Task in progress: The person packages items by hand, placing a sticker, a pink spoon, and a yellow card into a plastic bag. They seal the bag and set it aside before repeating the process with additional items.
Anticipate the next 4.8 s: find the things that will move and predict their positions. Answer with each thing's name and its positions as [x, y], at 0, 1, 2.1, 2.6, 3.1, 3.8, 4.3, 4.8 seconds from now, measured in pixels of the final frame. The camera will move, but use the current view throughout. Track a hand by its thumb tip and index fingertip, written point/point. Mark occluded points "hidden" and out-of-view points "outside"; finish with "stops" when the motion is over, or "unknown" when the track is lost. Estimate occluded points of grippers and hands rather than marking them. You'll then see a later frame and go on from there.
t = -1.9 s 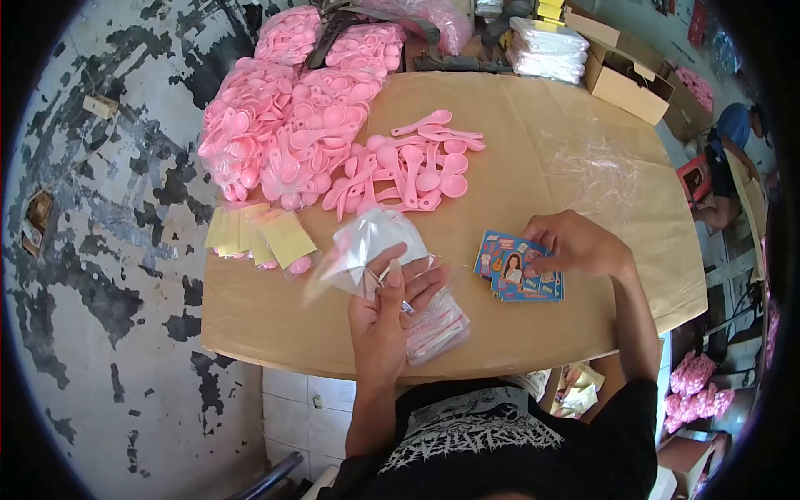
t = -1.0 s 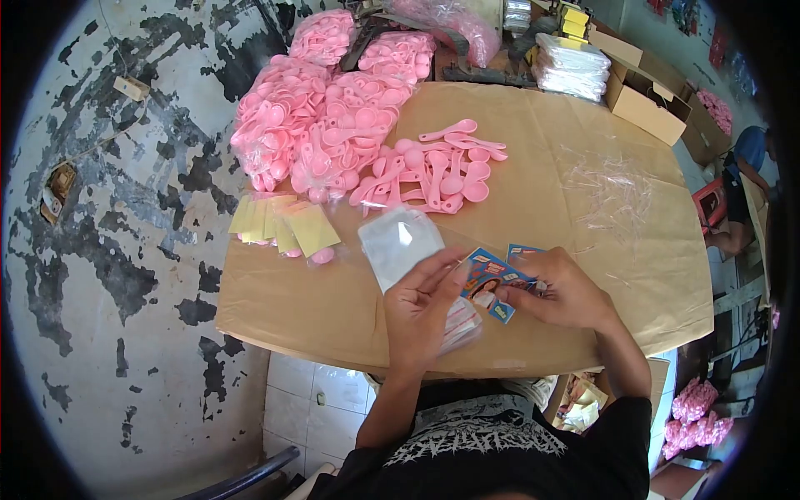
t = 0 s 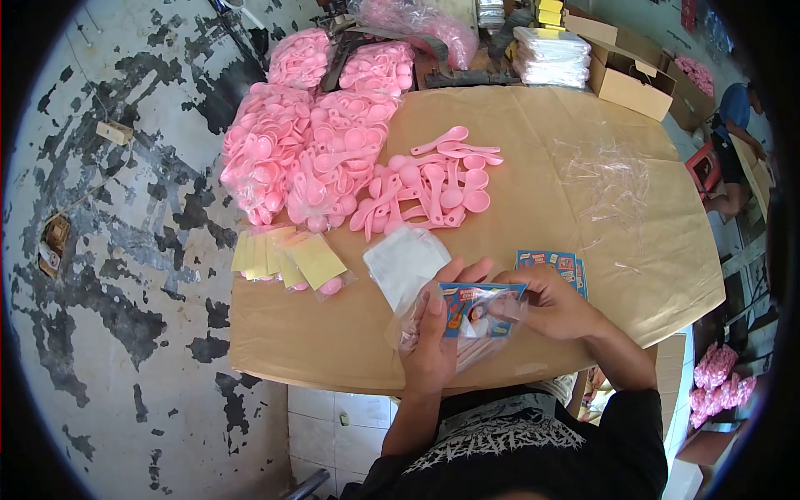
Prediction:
clear plastic bag: [456, 315] [444, 309] [387, 303] [517, 263] [536, 293] [523, 296] [525, 300] [500, 301]
blue sticker card with yellow back: [481, 310] [402, 329] [354, 318] [487, 275] [524, 327] [521, 325] [532, 331] [503, 332]
pink plastic spoon: [468, 147] [468, 147] [492, 251] [521, 293] [528, 295] [535, 290] [538, 297] [514, 294]
thin clear adhesive backing strip: hidden hidden hidden hidden hidden [494, 242] [542, 209] hidden
left hand: [437, 304]/[449, 254] [467, 327]/[416, 291] [386, 318]/[343, 286] [420, 347]/[405, 253] [532, 312]/[535, 277] [489, 270]/[483, 244] [476, 271]/[487, 246] [460, 266]/[471, 243]
right hand: [489, 315]/[484, 309] [520, 266]/[486, 276] [518, 244]/[499, 240] [567, 252]/[586, 245] [535, 239]/[517, 187] [520, 250]/[508, 231] [555, 193]/[562, 188] [599, 138]/[591, 122]

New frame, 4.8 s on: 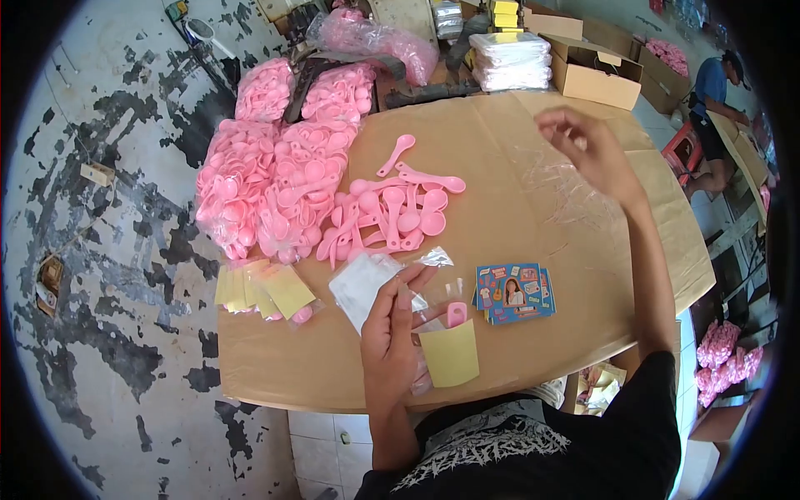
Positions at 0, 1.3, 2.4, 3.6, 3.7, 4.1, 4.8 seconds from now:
clear plastic bag: [444, 325] [468, 326] [375, 319] [311, 286] stops
blue sticker card with yellow back: [450, 354] [470, 330] [377, 318] [311, 288] stops
pink plastic spoon: [456, 317] [470, 292] hidden hidden hidden hidden hidden
clear plastic bag: hidden hidden hidden [388, 317] [392, 317] [411, 264] [348, 333]
blue sticker card with yellow back: [510, 291] [510, 291] [510, 291] [510, 291] [510, 291] [510, 291] [511, 275]
left hand: [403, 293]/[416, 269] [434, 312]/[454, 288] [353, 308]/[322, 280] [367, 355]/[352, 324] [386, 360]/[373, 327] [409, 359]/[397, 330] [355, 327]/[371, 304]
right hand: [549, 143]/[540, 127] [496, 288]/[481, 289] [508, 275]/[499, 258] [419, 300]/[425, 294] [420, 293]/[421, 288] [438, 238]/[428, 233] [526, 281]/[525, 262]

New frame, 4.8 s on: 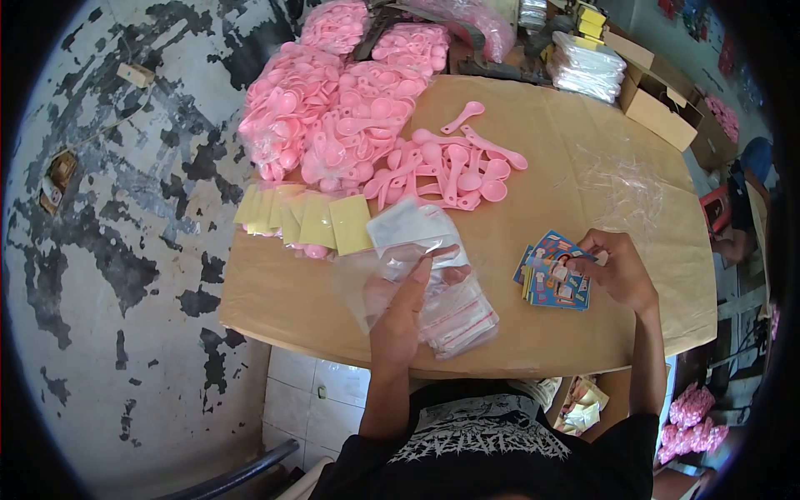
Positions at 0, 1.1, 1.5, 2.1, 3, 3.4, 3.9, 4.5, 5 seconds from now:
clear plastic bag: [400, 275] [418, 278] [410, 289] [406, 294] [477, 293] [465, 316] [379, 275] [389, 270] [496, 234]
blue sticker card with yellow back: [560, 260] [472, 267] [475, 244] [480, 251] [474, 279] [425, 328] [338, 286] [349, 277] [464, 251]
pink plastic spoon: [496, 147] [496, 147] [496, 147] [496, 147] [496, 147] [496, 147] [484, 143] [504, 232] [490, 241]
left hand: [412, 269]/[432, 249] [423, 269]/[413, 241] [417, 288]/[399, 246] [409, 263]/[409, 238] [421, 284]/[427, 226] [491, 328]/[470, 267] [385, 280]/[356, 236] [383, 271]/[356, 228] [421, 274]/[432, 217]
right hand: [573, 270]/[575, 252] [480, 275]/[474, 267] [481, 256]/[473, 246] [489, 257]/[481, 249] [487, 289]/[487, 282] [485, 292]/[485, 299] [495, 153]/[497, 149] [513, 236]/[502, 233] [529, 232]/[540, 214]

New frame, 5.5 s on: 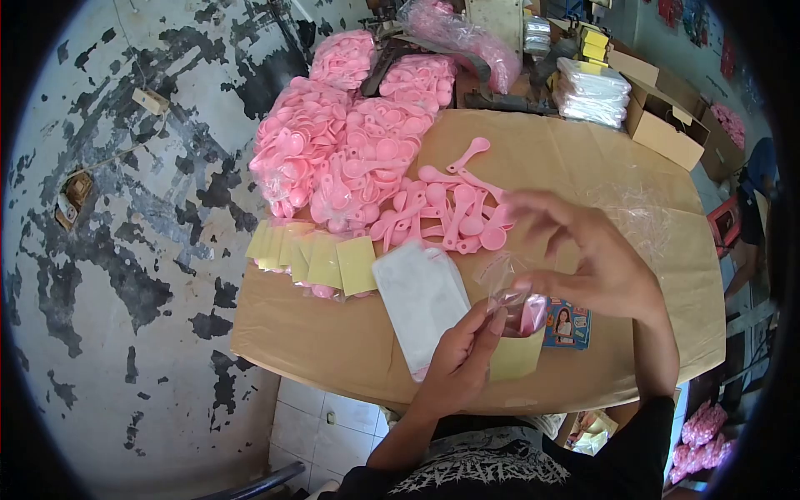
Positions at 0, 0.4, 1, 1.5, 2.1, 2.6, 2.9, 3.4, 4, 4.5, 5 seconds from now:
clear plastic bag: [512, 319] [509, 313] [497, 316] [512, 317] [492, 311] [492, 302] [481, 305] [487, 300] [486, 307] [473, 301] [482, 307]
blue sticker card with yellow back: [515, 354] [509, 349] [496, 353] [506, 355] [499, 341] [498, 326] [482, 331] [489, 322] [488, 330] [477, 330] [483, 326]
pink plastic spoon: [531, 315] [526, 312] [507, 311] [521, 315] [500, 299] [494, 282] [484, 291] [486, 288] [485, 293] [468, 290] [477, 290]
thin clear adhesive backing strip: hidden hidden [480, 255] [512, 258] hidden hidden hidden hidden hidden hidden hidden
left hand: [500, 324]/[509, 295] [486, 299]/[487, 265] [479, 291]/[482, 266] [499, 292]/[502, 266] [458, 277]/[474, 262] [458, 276]/[469, 257] [455, 271]/[468, 250] [466, 281]/[474, 261] [465, 290]/[472, 270] [452, 284]/[456, 266] [462, 286]/[466, 265]
right hand: [523, 268]/[517, 215] [522, 265]/[505, 239] [507, 262]/[501, 243] [526, 246]/[534, 239] [628, 150]/[621, 138] [505, 281]/[492, 264] [499, 292]/[484, 278] [503, 277]/[492, 267] [501, 285]/[493, 277] [501, 268]/[489, 259] [495, 281]/[480, 272]

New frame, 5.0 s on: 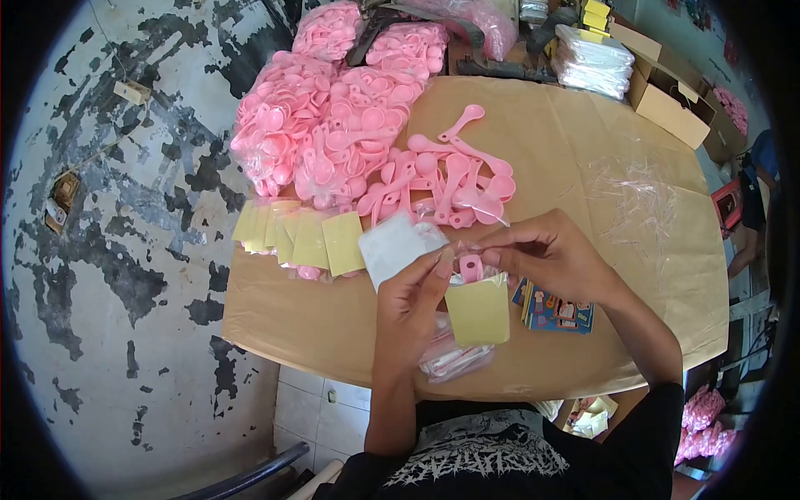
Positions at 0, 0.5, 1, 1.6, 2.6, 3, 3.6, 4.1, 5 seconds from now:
clear plastic bag: [476, 290] [474, 305] [476, 298] [210, 223] [243, 221] stops
blue sticker card with yellow back: [478, 311] [475, 318] [478, 312] [211, 227] [243, 221] stops
clear plastic bag: hidden hidden hidden [415, 289] [415, 289] [415, 289] [409, 298] [397, 301] [363, 288]
blue sticker card with yellow back: [560, 310] [560, 310] [560, 310] [560, 310] [560, 310] [560, 310] [560, 310] [560, 290] [448, 280]
left hand: [454, 266]/[459, 243] [435, 281]/[460, 274] [462, 311]/[440, 284] [203, 210]/[203, 197] [254, 224]/[252, 201] [402, 343]/[416, 306] [434, 316]/[444, 287] [393, 294]/[402, 261] [377, 284]/[391, 252]
right hand: [491, 261]/[474, 250] [517, 270]/[499, 279] [518, 277]/[488, 245] [533, 239]/[518, 223] [473, 284]/[475, 263] [453, 284]/[466, 280] [469, 311]/[458, 301] [569, 286]/[567, 275] [454, 285]/[438, 266]

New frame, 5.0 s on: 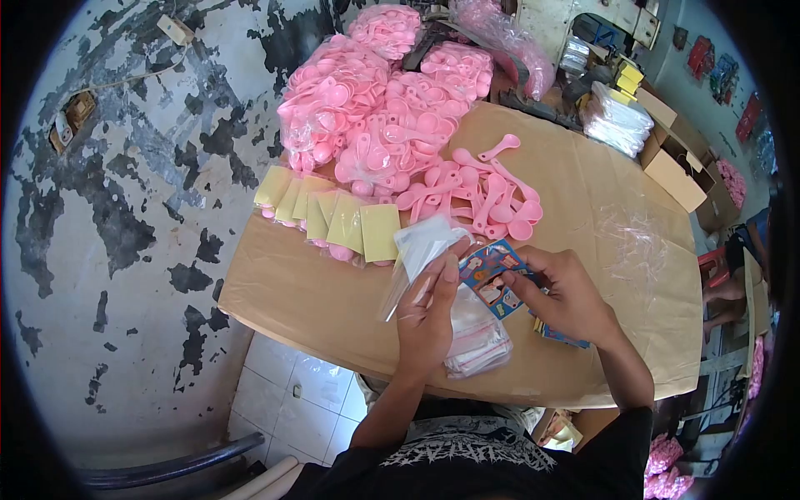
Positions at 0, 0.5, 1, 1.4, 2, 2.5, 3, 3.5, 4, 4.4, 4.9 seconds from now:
clear plastic bag: [419, 272] [436, 269] [459, 268] [463, 286] [471, 276] [463, 353] [420, 294] [403, 290] [552, 285] [553, 292] [531, 306]
blue sticker card with yellow back: [498, 278] [492, 295] [500, 287] [494, 298] [487, 279] [426, 358] [380, 311] [364, 309] [542, 304] [545, 337] [541, 340]
pink plastic spoon: [500, 147] [500, 147] [500, 147] [500, 147] [500, 147] [500, 147] [493, 134] [543, 230] [565, 302] [538, 313] [531, 304]
left hand: [446, 268]/[456, 243] [465, 277]/[482, 251] [487, 285]/[484, 246] [488, 291]/[492, 255] [495, 285]/[488, 248] [494, 379]/[473, 330] [447, 307]/[411, 260] [408, 308]/[369, 254] [482, 349]/[467, 250] [558, 333]/[552, 303] [504, 285]/[510, 260]
right hand: [510, 280]/[497, 262] [503, 305]/[492, 298] [512, 297]/[494, 285] [505, 303]/[495, 291] [506, 297]/[493, 286] [490, 345]/[478, 329] [488, 140]/[503, 142] [556, 233]/[545, 231] [599, 304]/[594, 289] [600, 278]/[607, 245] [575, 247]/[576, 233]

